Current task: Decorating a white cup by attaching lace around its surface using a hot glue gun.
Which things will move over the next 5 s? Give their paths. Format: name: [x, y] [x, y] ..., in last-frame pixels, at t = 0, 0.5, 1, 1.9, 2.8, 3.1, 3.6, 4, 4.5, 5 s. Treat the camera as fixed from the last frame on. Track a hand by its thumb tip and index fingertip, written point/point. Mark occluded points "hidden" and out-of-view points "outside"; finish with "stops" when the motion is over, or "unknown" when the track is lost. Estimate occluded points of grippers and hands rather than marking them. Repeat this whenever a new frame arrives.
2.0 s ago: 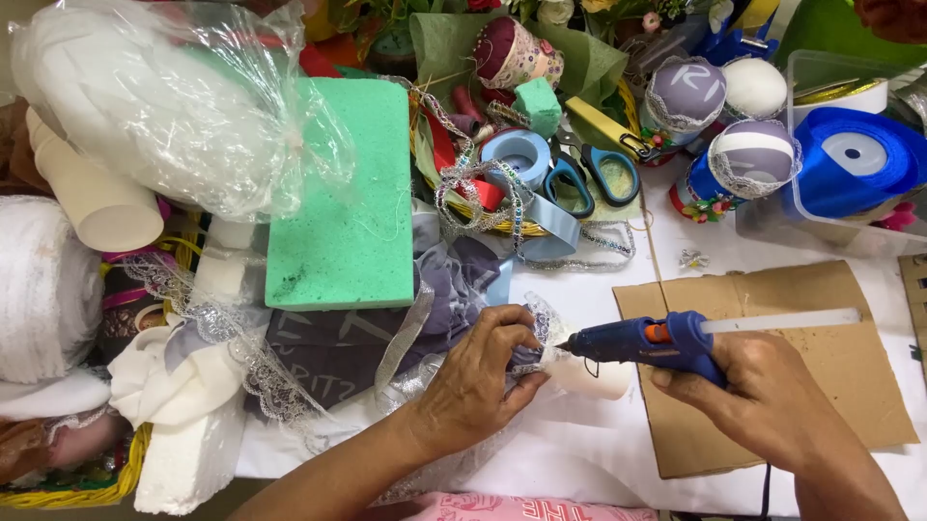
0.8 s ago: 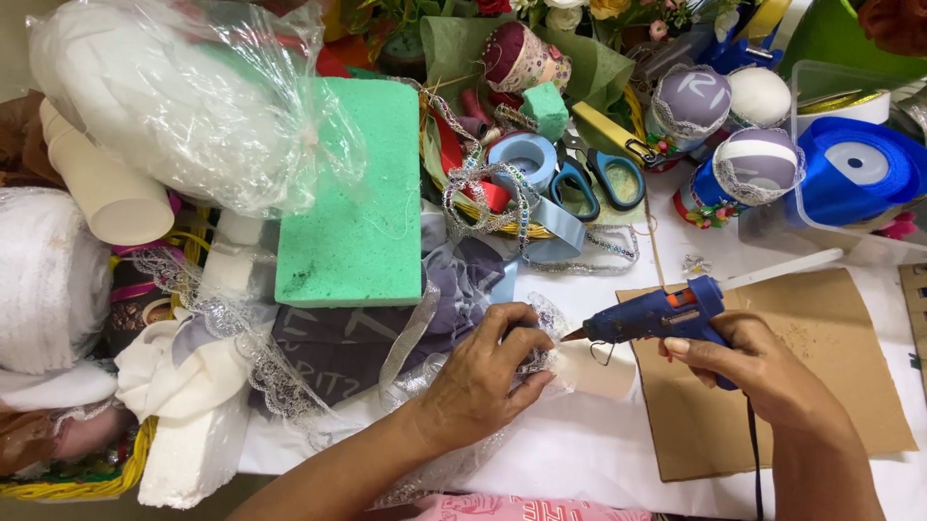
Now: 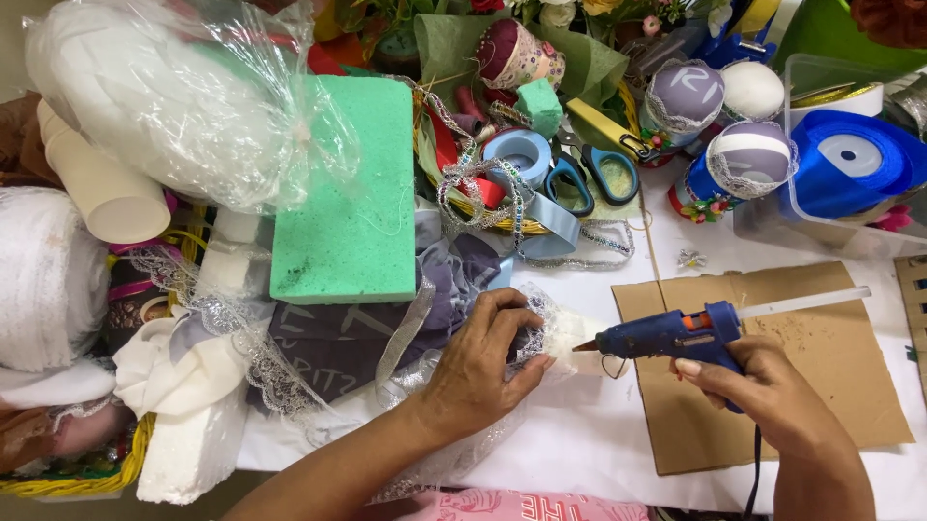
blue hot glue gun: [681, 333] [688, 338] [684, 349] [680, 351] [680, 348] [680, 351] [690, 343] [686, 341] [697, 357] [678, 371]
white lace strip: [471, 450] [479, 458] [480, 457] [486, 447] [488, 442] [488, 442] [488, 442] [482, 442] [492, 437] [492, 437]
left hand: [546, 358]/[534, 322] [551, 353]/[536, 318] [548, 349]/[534, 316] [542, 361]/[529, 338] [545, 356]/[529, 340] [543, 355]/[534, 348] [548, 361]/[533, 359] [548, 354]/[530, 342] [544, 347]/[525, 346] [544, 339]/[526, 342]
right hand: [684, 365]/[694, 393] [691, 368]/[683, 385] [682, 381]/[715, 414] [678, 376]/[679, 388] [676, 375]/[678, 391] [678, 384]/[680, 400] [689, 377]/[678, 381] [680, 372]/[669, 381] [689, 391]/[695, 396] [673, 402]/[694, 406]

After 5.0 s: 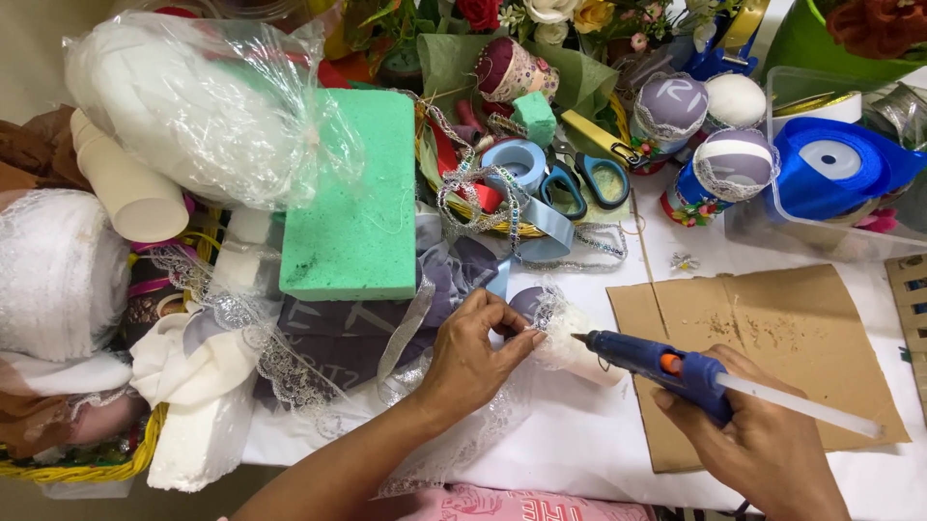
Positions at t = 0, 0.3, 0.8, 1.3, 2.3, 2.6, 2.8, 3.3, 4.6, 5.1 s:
blue hot glue gun: [669, 366] [659, 379] [658, 369] [662, 366] [661, 354] [645, 355] [644, 357] [645, 351] stops
left hand: [538, 335]/[522, 338] [537, 334]/[521, 338] [526, 333]/[518, 313] [552, 345]/[548, 321] [544, 337]/[535, 322] stops
right hand: [665, 396]/[685, 401] [654, 407]/[671, 410] [658, 399]/[676, 400] [663, 398]/[684, 405] [657, 383]/[671, 392] [644, 381]/[672, 398] [641, 383]/[668, 400] [641, 381]/[660, 382] [640, 383]/[661, 392] [640, 382]/[696, 410]

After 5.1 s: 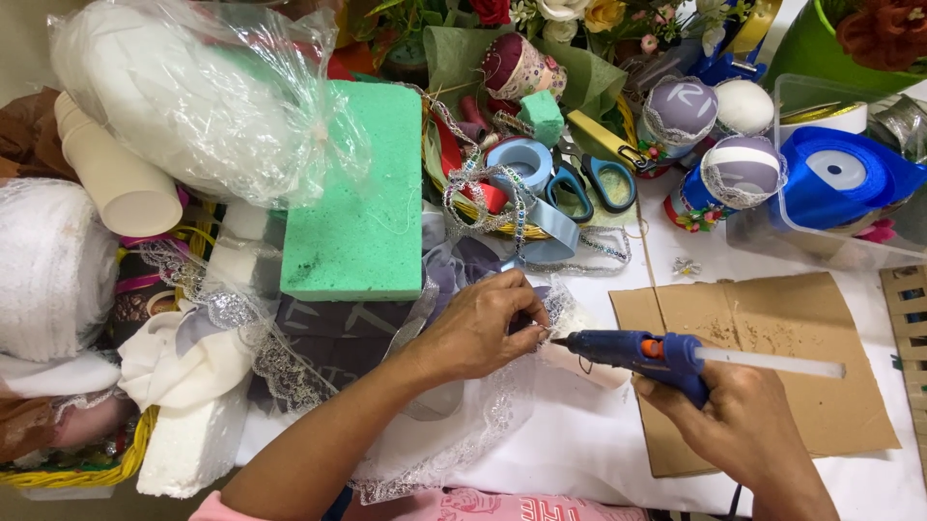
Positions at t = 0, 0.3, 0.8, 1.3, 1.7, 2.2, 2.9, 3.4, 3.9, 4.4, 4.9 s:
blue hot glue gun: [649, 353] [675, 347] [688, 349] [687, 353] [677, 354] [669, 370] [710, 379] [680, 359] [675, 354] [676, 348] [679, 344]
left hand: [542, 332]/[536, 329] [540, 332]/[536, 327] [543, 333]/[537, 328] [542, 332]/[536, 327] [543, 331]/[537, 326] [542, 331]/[538, 326] [544, 331]/[538, 326] [542, 328]/[537, 325] [542, 328]/[539, 325] [546, 324]/[543, 320] [549, 318]/[547, 307]
right hand: [644, 388]/[699, 416] [670, 384]/[712, 408] [685, 386]/[722, 410] [679, 388]/[701, 403] [669, 386]/[677, 394] [657, 400]/[671, 403] [692, 411]/[723, 442] [671, 394]/[690, 400] [667, 386]/[677, 388] [666, 379]/[688, 394] [666, 374]/[670, 361]

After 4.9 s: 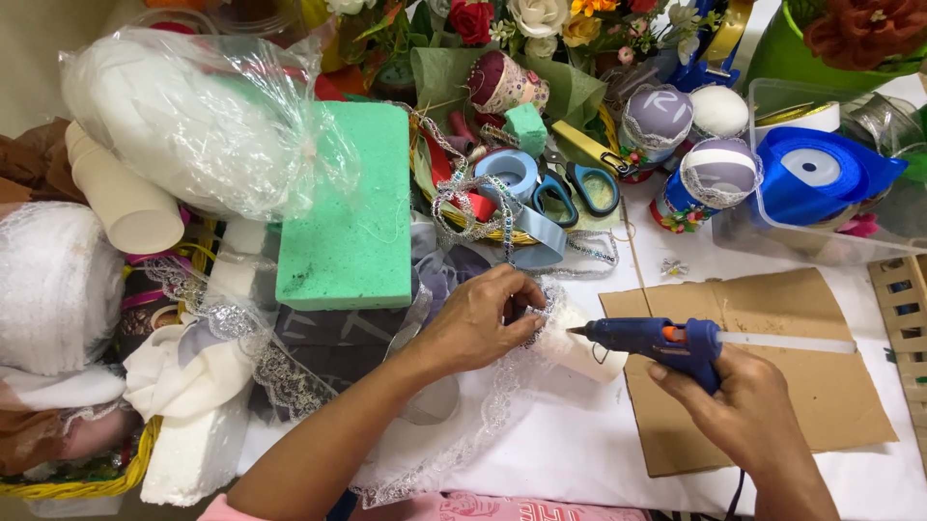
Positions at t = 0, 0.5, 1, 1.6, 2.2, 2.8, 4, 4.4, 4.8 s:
blue hot glue gun: [666, 340] [672, 343] [667, 368] [777, 352] [794, 353] [798, 361] stops
white lace strip: [488, 415] [487, 411] [492, 413] [496, 419] [501, 420] [531, 375] [546, 382] [552, 408] [547, 385]
left hand: [539, 319]/[538, 309] [540, 315]/[541, 299] [543, 316]/[541, 296] [539, 313]/[537, 277] [519, 384]/[501, 350] [530, 406]/[509, 419] [543, 422]/[556, 403] [558, 496]/[595, 469] [555, 435]/[572, 413]
right hand: [658, 372]/[662, 359] [660, 376]/[674, 379] [661, 401]/[685, 417] [775, 378]/[767, 377] [816, 373]/[843, 365] [595, 374]/[593, 324] [598, 364]/[583, 345] [594, 351]/[581, 334] [598, 349]/[583, 335]

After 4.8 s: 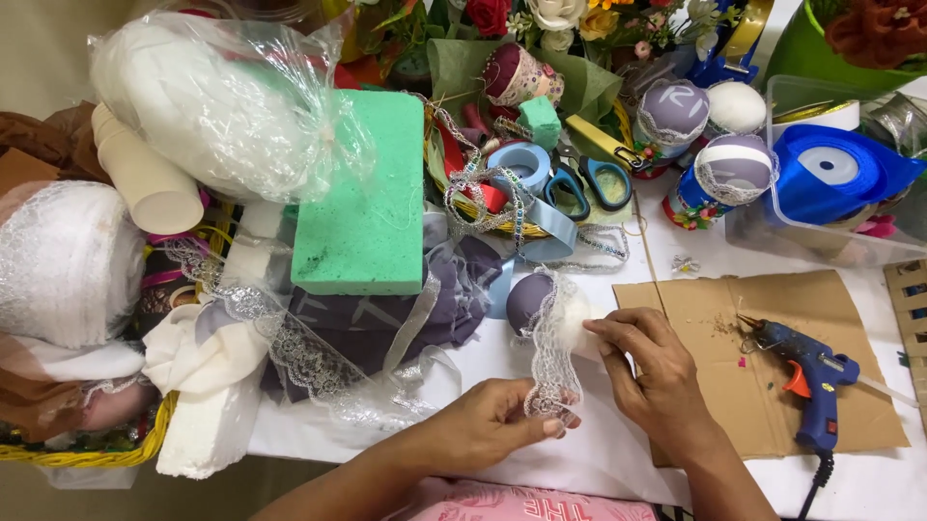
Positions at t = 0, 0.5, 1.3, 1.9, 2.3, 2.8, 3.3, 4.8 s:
white cup with purple fabric top: [565, 317] [566, 326] [565, 339] stops
white lace strip: [552, 373] [538, 363] [511, 420] stops
thin wooden stick: [650, 265] [650, 265] [650, 265] [652, 263] [629, 302] [597, 358] [576, 371] [551, 339]
left hand: [558, 422]/[576, 402] [539, 402]/[536, 404] [535, 322]/[528, 319] [533, 333]/[528, 326] stops
right hand: [604, 339]/[589, 326] [591, 348]/[602, 313] [597, 364]/[603, 327] [667, 309]/[678, 306] [699, 324]/[697, 327] [644, 438]/[625, 430] [609, 444]/[598, 442] [556, 393]/[546, 407]

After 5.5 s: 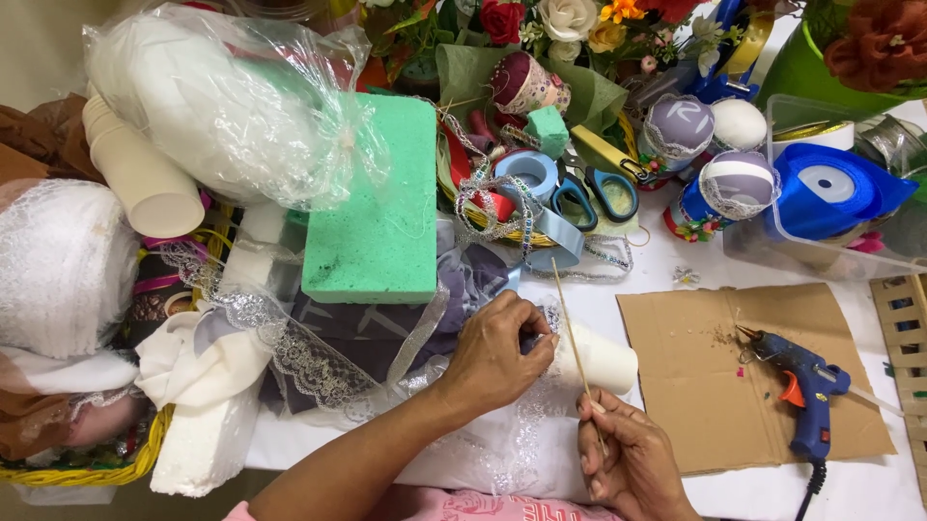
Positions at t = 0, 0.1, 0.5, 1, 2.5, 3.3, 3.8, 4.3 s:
white cup with purple fabric top: [578, 356] [579, 357] [584, 356] [588, 357] [592, 355] [598, 320] [586, 323] [584, 316]
white lace strip: [523, 431] [523, 432] [529, 434] [532, 434] [539, 428] [562, 380] [600, 409] [617, 405]
thin wooden stick: [575, 352] [577, 352] [583, 352] [581, 349] [667, 305] [678, 307] stops
left hand: [549, 339]/[540, 336] [550, 339]/[540, 337] [554, 340]/[545, 339] [558, 340]/[546, 341] [556, 335]/[549, 336] [543, 375]/[517, 328] [576, 485]/[617, 451] [604, 446]/[619, 396]
right hand: [591, 412]/[583, 415] [593, 414]/[586, 414] [605, 416]/[603, 417] [604, 403]/[591, 417] [685, 364]/[671, 340] [627, 363]/[632, 308] [616, 365]/[616, 311] [628, 364]/[621, 304]

